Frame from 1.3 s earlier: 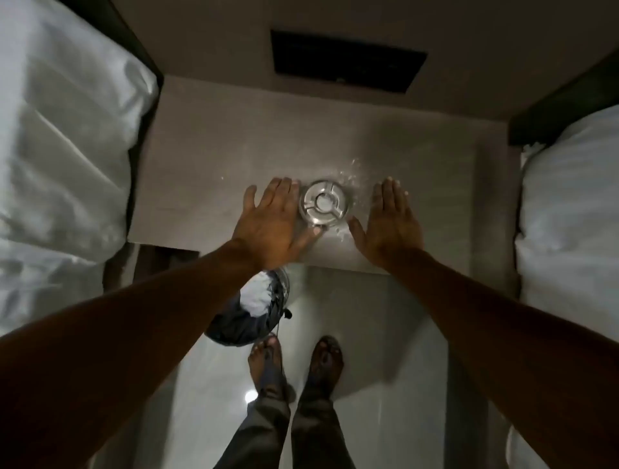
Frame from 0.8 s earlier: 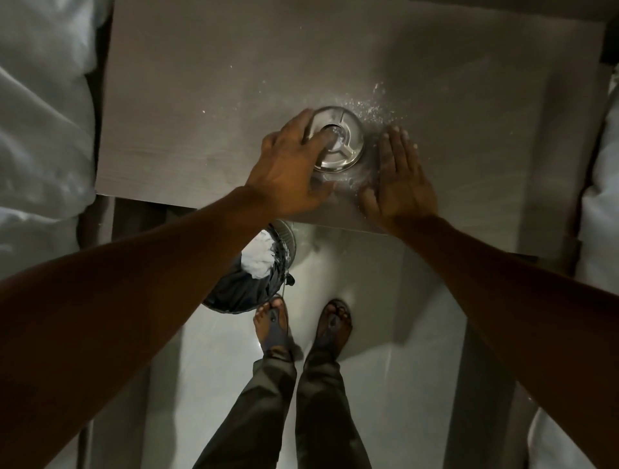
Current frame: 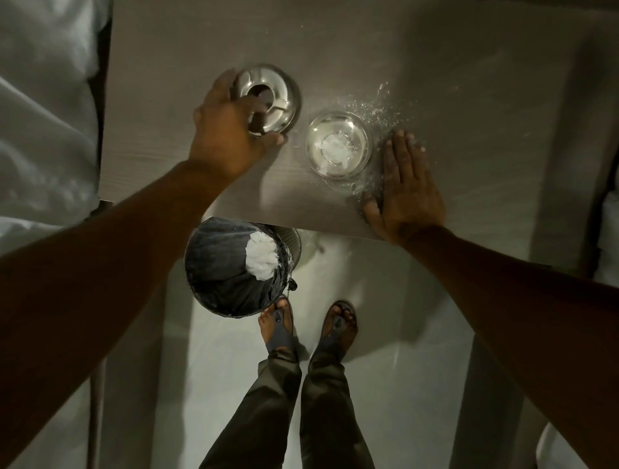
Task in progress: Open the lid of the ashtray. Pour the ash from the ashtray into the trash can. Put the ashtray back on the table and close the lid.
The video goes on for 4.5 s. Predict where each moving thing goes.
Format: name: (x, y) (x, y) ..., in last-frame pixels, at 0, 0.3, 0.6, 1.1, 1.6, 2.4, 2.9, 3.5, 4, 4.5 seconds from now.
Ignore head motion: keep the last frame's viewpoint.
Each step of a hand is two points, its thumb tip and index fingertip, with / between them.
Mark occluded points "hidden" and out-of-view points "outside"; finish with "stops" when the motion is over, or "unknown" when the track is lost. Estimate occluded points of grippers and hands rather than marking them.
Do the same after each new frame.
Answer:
ring-shaped steel ashtray lid: (263, 99) (268, 103) (268, 103) (268, 103) (268, 103) (268, 103) (268, 103) (268, 104) (326, 116) (345, 133)
round steel ashtray bowl: (339, 146) (339, 146) (339, 144) (230, 267) (238, 261) (249, 262) (291, 171) (341, 134) (341, 134) hidden
left hand: (286, 144)/(268, 116) (297, 160)/(297, 126) (314, 175)/(326, 164) (222, 296)/(229, 290) (219, 266)/(223, 262) (226, 269)/(233, 263) (280, 199)/(284, 194) (286, 142)/(273, 100) (346, 152)/(317, 97) (360, 167)/(334, 89)

